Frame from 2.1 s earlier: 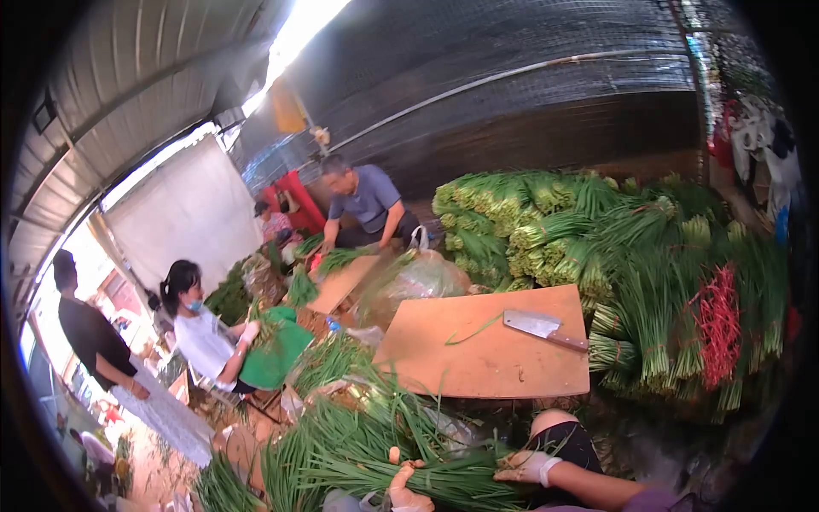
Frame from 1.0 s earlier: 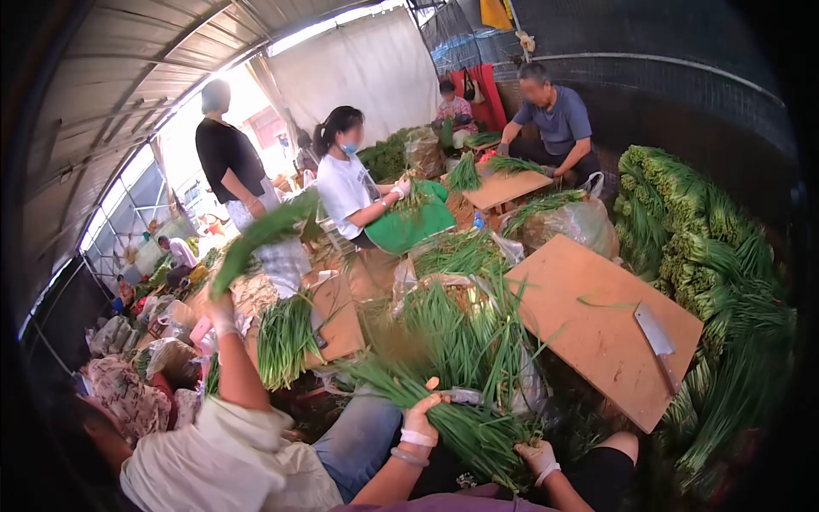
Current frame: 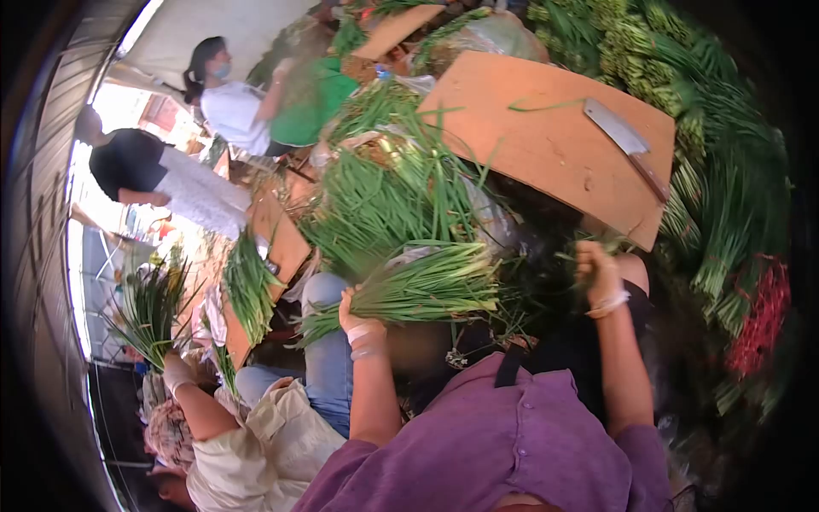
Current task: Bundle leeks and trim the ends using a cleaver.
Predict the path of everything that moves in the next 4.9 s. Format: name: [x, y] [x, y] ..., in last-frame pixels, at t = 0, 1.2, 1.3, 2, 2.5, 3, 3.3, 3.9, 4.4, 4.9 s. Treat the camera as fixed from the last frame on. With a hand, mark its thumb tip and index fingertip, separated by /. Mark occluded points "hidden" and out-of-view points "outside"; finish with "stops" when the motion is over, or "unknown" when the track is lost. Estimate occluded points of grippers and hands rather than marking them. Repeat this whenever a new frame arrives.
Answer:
bunch of green leeks: [409, 289] [411, 269] [418, 266] [387, 227] [387, 206] [354, 202] [387, 226] [384, 236] [336, 261] [326, 299]
left hand: [344, 289]/[350, 288] [354, 285]/[362, 277] [352, 280]/[360, 274] [290, 216]/[300, 210] [285, 206]/[295, 198] [263, 201]/[268, 197] [320, 195]/[314, 189] [313, 218]/[310, 201] [227, 232]/[216, 206] [202, 282]/[195, 258]
right hand: [588, 241]/[578, 247] [497, 298]/[500, 287] [456, 308]/[468, 294] [510, 286]/[509, 274] [522, 264]/[506, 273] [604, 277]/[598, 297] [489, 267]/[480, 240] [542, 225]/[540, 212] [544, 267]/[545, 255] [555, 251]/[553, 257]

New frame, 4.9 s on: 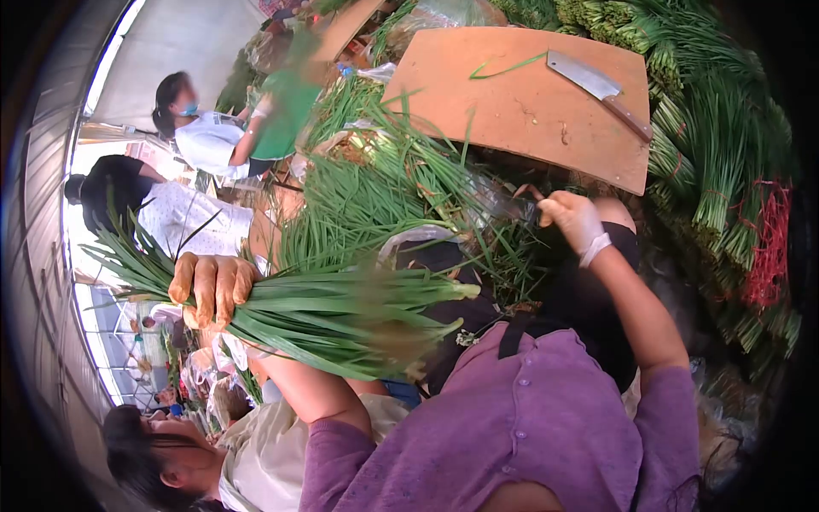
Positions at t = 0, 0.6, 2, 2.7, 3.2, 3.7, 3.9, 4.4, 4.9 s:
bunch of green leeks: [307, 307] [323, 299] [380, 141] [620, 153] [592, 165] [614, 185] [604, 186] [541, 187] [545, 181]
left hand: [193, 315]/[182, 296] [222, 288]/[215, 266] [393, 116]/[404, 99] [472, 261]/[472, 263] [465, 231]/[474, 217] [426, 326]/[420, 318] [406, 343]/[408, 339] [470, 203]/[497, 184] [514, 220]/[549, 222]
right hand: [539, 213]/[539, 219] [440, 237]/[430, 236] [399, 212]/[413, 100] [666, 84]/[645, 64] [633, 90]/[610, 96] [651, 112]/[633, 96] [641, 98]/[625, 106] [547, 104]/[521, 88] [549, 113]/[528, 115]

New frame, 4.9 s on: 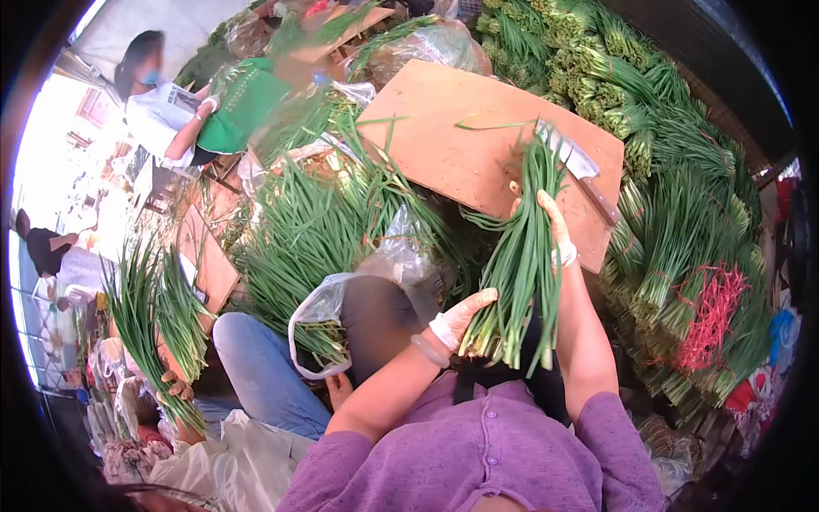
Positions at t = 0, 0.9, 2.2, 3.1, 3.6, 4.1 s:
bunch of green leeks: [525, 256] [515, 250] [567, 247] [625, 201] [297, 236] [376, 211]
left hand: [492, 291]/[520, 294] [490, 299]/[499, 294] [459, 278]/[456, 268] [472, 260]/[472, 258] [353, 271]/[334, 237] [420, 262]/[412, 227]
right hand: [542, 190]/[518, 185] [533, 307]/[526, 303] [565, 307]/[559, 303] [599, 269]/[595, 268] [467, 275]/[462, 262] [510, 288]/[507, 282]

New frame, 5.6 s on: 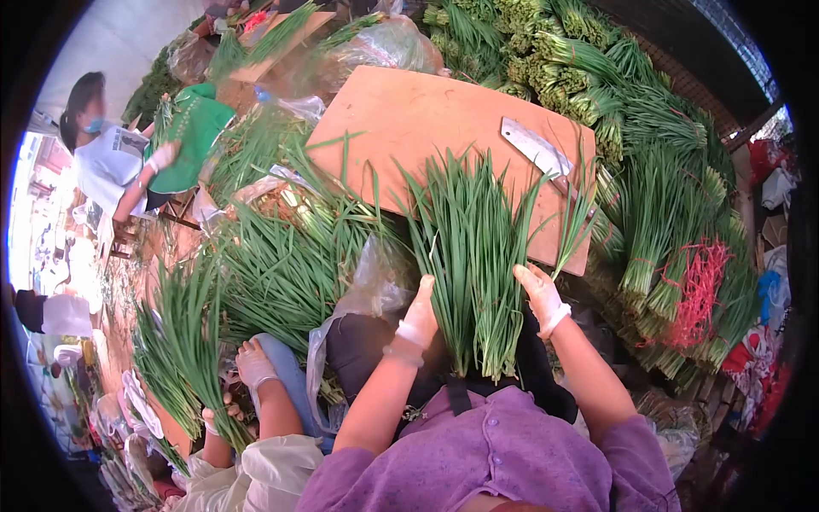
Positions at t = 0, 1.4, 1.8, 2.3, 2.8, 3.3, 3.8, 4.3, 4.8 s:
bunch of green leeks: [476, 262] [518, 227] [463, 364] [302, 439] [294, 355] [279, 357] [342, 346] [343, 372] [323, 388]
left hand: [429, 276]/[448, 272] [563, 272]/[548, 192] [469, 489]/[426, 404] [366, 492]/[361, 469] [267, 386]/[278, 374] [195, 356]/[198, 334] [234, 356]/[238, 339] [272, 379]/[262, 355] [248, 401]/[232, 371]
right hand: [518, 269]/[519, 263] [561, 182]/[549, 136] [520, 342]/[517, 278] [303, 452]/[276, 373] [363, 367]/[344, 335] [506, 368]/[503, 380] [507, 392]/[505, 408] [461, 361]/[456, 346] [522, 328]/[510, 323]

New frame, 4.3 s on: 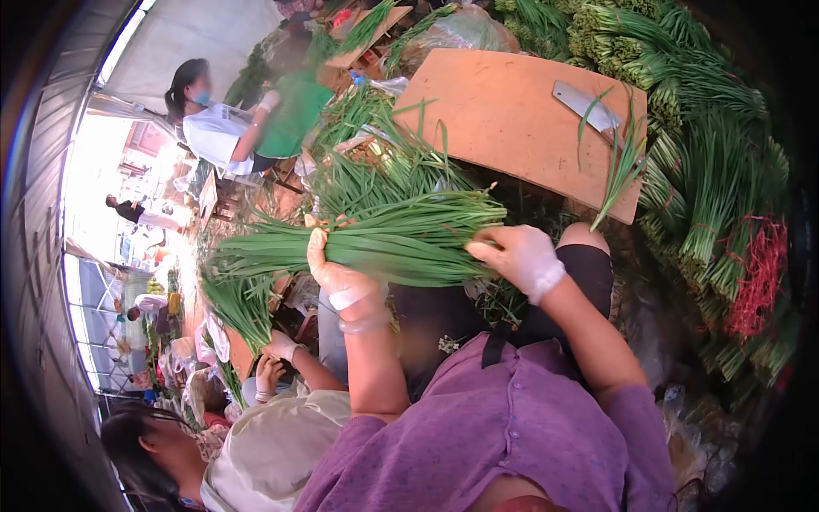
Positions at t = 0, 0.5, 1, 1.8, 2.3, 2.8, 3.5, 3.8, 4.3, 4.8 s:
bunch of green leeks: [377, 243] [361, 259] [358, 272] [336, 297] [343, 303] [349, 287] [377, 267] [397, 251] [385, 233] [402, 245]
left hand: [320, 231]/[320, 220] [299, 253]/[295, 234] [302, 265]/[295, 250] [264, 288]/[263, 285] [274, 305]/[274, 299] [290, 275]/[285, 261] [300, 252]/[299, 238] [302, 245]/[312, 242] [311, 249]/[320, 246] [319, 246]/[327, 243]
right hand: [475, 246]/[480, 244] [533, 224]/[527, 225] [610, 160]/[602, 166] [500, 264]/[500, 257] [470, 282]/[468, 276] [548, 199]/[540, 208] [539, 263]/[536, 273] [500, 292]/[489, 288] [546, 334]/[549, 356] [490, 232]/[483, 219]

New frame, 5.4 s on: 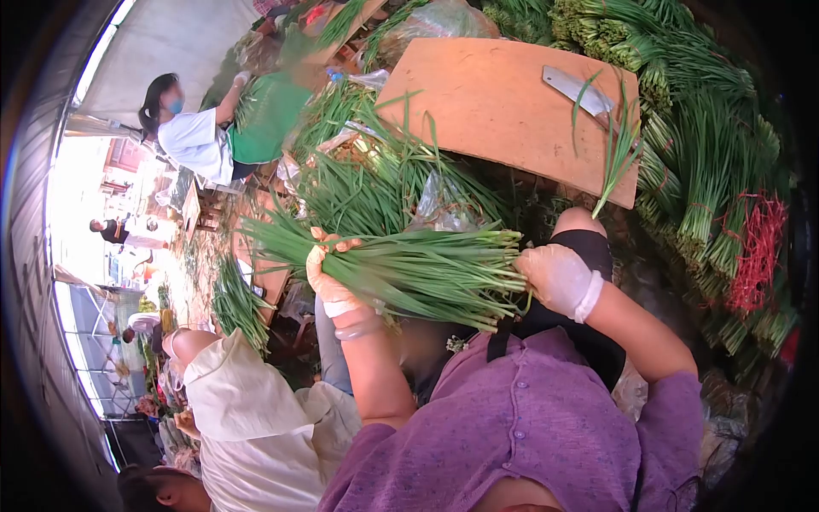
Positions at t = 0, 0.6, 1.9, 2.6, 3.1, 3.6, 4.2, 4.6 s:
bunch of green leeks: [403, 269] [380, 261] [359, 240] [349, 273] [354, 273] [353, 271] [354, 264] [356, 252]
left hand: [320, 249]/[315, 230] [341, 244]/[342, 221] [256, 241]/[268, 228] [252, 259]/[245, 242] [262, 254]/[256, 235] [260, 251]/[254, 232] [267, 240]/[271, 244] [279, 231]/[273, 213]
right hand: [527, 279]/[529, 272] [512, 283]/[517, 286] [481, 282]/[477, 274] [539, 193]/[532, 194] [480, 241]/[470, 231] [501, 251]/[488, 242] [539, 199]/[527, 203] [471, 257]/[476, 249]

